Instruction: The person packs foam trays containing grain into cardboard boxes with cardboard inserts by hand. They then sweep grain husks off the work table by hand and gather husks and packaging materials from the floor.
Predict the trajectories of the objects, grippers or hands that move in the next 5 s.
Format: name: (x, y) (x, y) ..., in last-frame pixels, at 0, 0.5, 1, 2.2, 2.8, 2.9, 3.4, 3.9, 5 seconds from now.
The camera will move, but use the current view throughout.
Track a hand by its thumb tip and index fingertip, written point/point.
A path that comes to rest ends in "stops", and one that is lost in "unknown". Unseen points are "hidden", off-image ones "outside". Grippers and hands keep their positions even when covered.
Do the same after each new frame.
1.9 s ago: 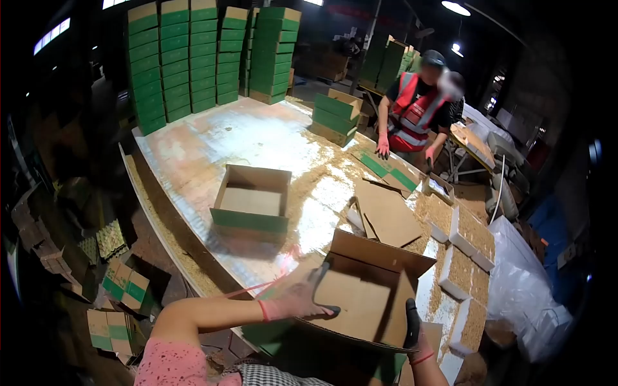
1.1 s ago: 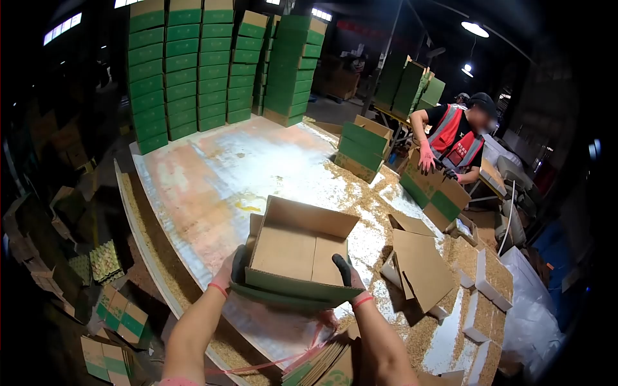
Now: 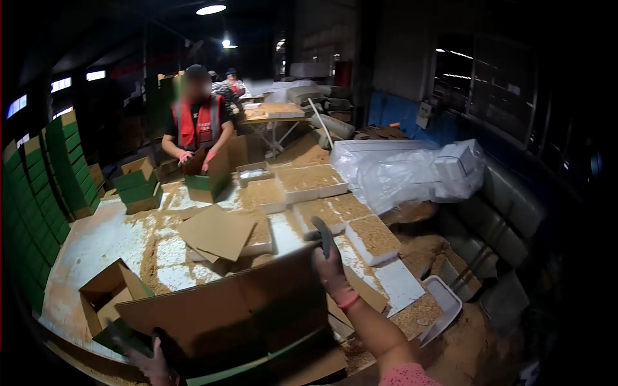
green and brown cardboard box: (237, 323) (240, 335) (280, 318) (254, 313) (243, 310) (237, 308) (260, 338) (222, 320) (220, 330)
white foam tray of grain: (372, 238) (372, 238) (372, 238) (372, 238) (369, 236) (362, 234) (282, 265) (223, 334) (195, 312)
cardboard insert sheet: (218, 232) (218, 232) (218, 232) (218, 232) (218, 232) (218, 232) (218, 232) (218, 232) (182, 251)
left hand: (153, 337)/(123, 326) (179, 332)/(169, 313) (305, 341)/(320, 316) (197, 318)/(186, 301) (185, 307)/(184, 300) (182, 305)/(183, 293) (201, 280)/(205, 253) (158, 322)/(161, 301) (157, 308)/(156, 286)
right hand: (316, 254)/(315, 228) (306, 344)/(300, 322) (255, 256)/(249, 232) (357, 240)/(361, 235) (386, 238)/(381, 237) (387, 237)/(376, 234) (334, 241)/(323, 229) (261, 316)/(258, 310) (196, 276)/(172, 277)

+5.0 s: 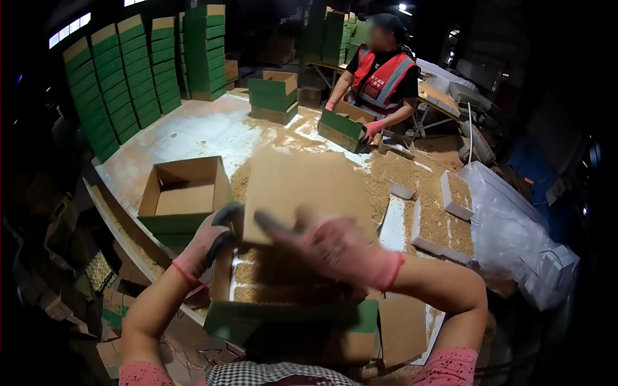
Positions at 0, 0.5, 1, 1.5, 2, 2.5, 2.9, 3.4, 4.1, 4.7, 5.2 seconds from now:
green and brown cardboard box: (285, 299) (275, 283) (277, 278) (249, 168) (179, 177) stops
bundle of flattened cardboard boxes: hidden hidden hidden (266, 290) (266, 290) (297, 304) (358, 197) (391, 140) stops
green and brown cardboard box: hidden hidden hidden hidden hidden hidden (304, 300) (310, 295) (379, 329) (401, 361) (278, 327)
cardboard insert sheet: (304, 198) (272, 295) hidden hidden hidden hidden hidden hidden hidden hidden hidden
left hand: (231, 235)/(245, 211) (197, 255)/(207, 234) (242, 283)/(225, 245) (150, 219)/(160, 204) (149, 243)/(149, 236) (228, 272)/(229, 262) (336, 130)/(316, 99) (254, 266)/(241, 254) (274, 287)/(277, 250) (346, 338)/(371, 326) (305, 292)/(318, 246)
right hand: (305, 236)/(275, 222) (344, 276)/(336, 243) (326, 275)/(323, 271) (290, 178)/(289, 173) (332, 231)/(351, 217) (381, 297)/(383, 297) (434, 216)/(416, 210) (371, 283)/(380, 274) (337, 312)/(353, 286) (361, 241)/(374, 224) (378, 294)/(380, 280)

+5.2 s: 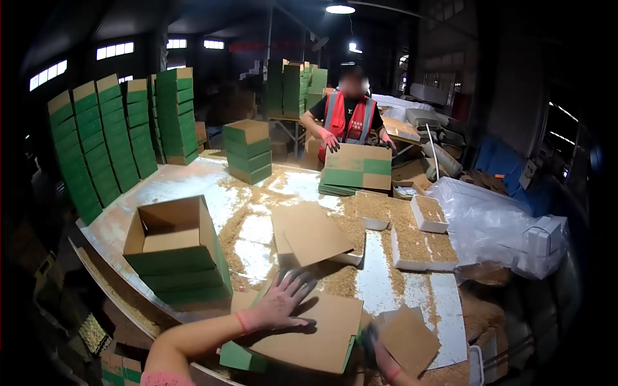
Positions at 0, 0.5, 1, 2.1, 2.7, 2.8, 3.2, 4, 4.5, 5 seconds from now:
green and brown cardboard box: (295, 330) (326, 317) (320, 276) (298, 326) (310, 312) (307, 307) (298, 295) (283, 316) (286, 323) (285, 307)
white foam tray of grain: (410, 249) (410, 249) (413, 245) (338, 281) (282, 328) (281, 325) (284, 324) (284, 324) hidden hidden
cardboard insert sheet: (314, 234) (314, 234) (314, 234) (314, 234) (314, 234) (314, 234) (310, 233) (283, 205) (283, 334) hidden
left hand: (307, 322)/(310, 282) (254, 302)/(255, 285) (257, 295)/(248, 277) (260, 284)/(264, 270) (243, 299)/(251, 281) (241, 297)/(248, 279) (240, 294)/(239, 279) (233, 296)/(238, 280) (230, 320)/(227, 307) (254, 317)/(238, 289)
right hand: (371, 311)/(370, 300) (268, 351)/(264, 334) (408, 254)/(417, 266) (382, 278)/(389, 247) (326, 329)/(323, 320) (319, 325)/(318, 317) (334, 252)/(332, 241) (317, 254)/(301, 243) (340, 310)/(332, 295) (337, 303)/(336, 298)

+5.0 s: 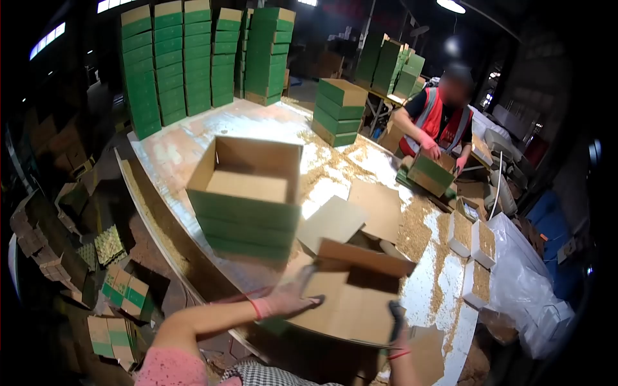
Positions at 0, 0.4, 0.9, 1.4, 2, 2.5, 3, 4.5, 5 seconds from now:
green and brown cardboard box: (352, 294) (342, 163) (250, 159) stops
green and brown cardboard box: (343, 328) (343, 328) (343, 328) (348, 308) (348, 306) (344, 301) (348, 321) hidden (343, 296)
white foam tray of grain: (477, 284) (477, 284) (477, 284) (477, 284) (477, 284) (477, 284) (477, 284) hidden (449, 296)
left hand: (319, 297)/(311, 261) (201, 208)/(201, 185) (231, 258)/(216, 224) (298, 296)/(287, 281) (343, 313)/(351, 280) (350, 279)/(348, 256) (375, 369)/(396, 367) unknown
right hand: (397, 305)/(394, 299) (393, 192)/(384, 184) (388, 255)/(393, 253) (431, 316)/(448, 305) (432, 320)/(447, 303) (422, 373)/(422, 362) (421, 299)/(436, 277) unknown

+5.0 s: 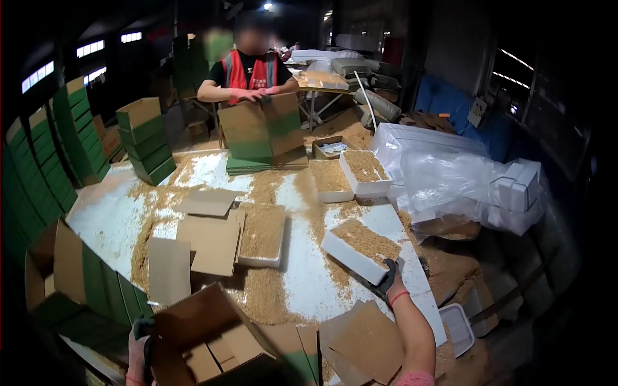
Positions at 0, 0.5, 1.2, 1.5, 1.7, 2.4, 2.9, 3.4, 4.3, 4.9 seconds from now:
green and brown cardboard box: (212, 343) (203, 359) (170, 378) (177, 365) (173, 362) (176, 369) (194, 362) (68, 223) (40, 254) (40, 254)
green and brown cardboard box: hidden hidden hidden hidden hidden hidden hidden outside (229, 382) outside
white foam tray of grain: (361, 250) (282, 295) (192, 371) (192, 369) (192, 369) hidden hidden hidden hidden hidden
greyish cardboard insert sheet: (169, 271) (169, 271) (169, 271) (166, 273) (169, 274) (180, 376) (188, 372) hidden hidden hidden
left hand: (152, 340)/(151, 323) (151, 335)/(153, 316) (129, 368)/(130, 347) (133, 363)/(134, 344) (133, 357)/(134, 341) (130, 369)/(132, 352) (169, 369)/(150, 342) (40, 314)/(39, 296) (167, 364)/(155, 349) outside/(154, 369)
right hand: (384, 260)/(379, 256) (346, 323)/(334, 309) (211, 361)/(212, 349) (173, 271)/(165, 261) (171, 265)/(167, 262) (231, 357)/(216, 339) (228, 355)/(236, 341) (94, 228)/(96, 222) (299, 344)/(316, 322) outside

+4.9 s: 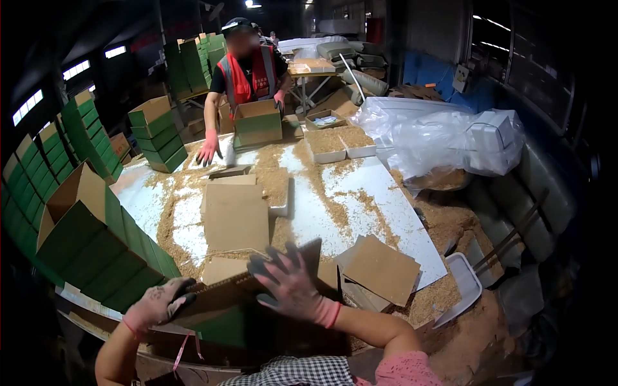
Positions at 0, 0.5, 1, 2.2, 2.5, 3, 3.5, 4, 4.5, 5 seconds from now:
green and brown cardboard box: (256, 294) (253, 294) (245, 299) (219, 271) (222, 288) (220, 286) (225, 296) (212, 295) stops
white foam tray of grain: (275, 191) (275, 191) (275, 191) (274, 199) (265, 220) (314, 211) (231, 263) (216, 307) (214, 295) hidden
cardboard insert sheet: (232, 181) (232, 181) (232, 181) (232, 181) (232, 181) (232, 181) (232, 181) (232, 181) (221, 186) (219, 297)
left hand: (194, 305)/(187, 282) (276, 312)/(288, 292) (249, 292)/(234, 251) (179, 267)/(172, 264) (174, 288)/(167, 281) (175, 284)/(176, 269) (184, 263)/(189, 243) (166, 292)/(165, 272) (167, 283)/(165, 273) (167, 278)/(165, 265)
right hand: (263, 298)/(258, 272) (253, 261)/(246, 247) (298, 273)/(298, 258) (265, 174)/(270, 173) (277, 194)/(279, 191) (347, 208)/(347, 204) (284, 268)/(275, 240) (246, 298)/(244, 288) (237, 183)/(241, 181) (229, 318)/(222, 318)

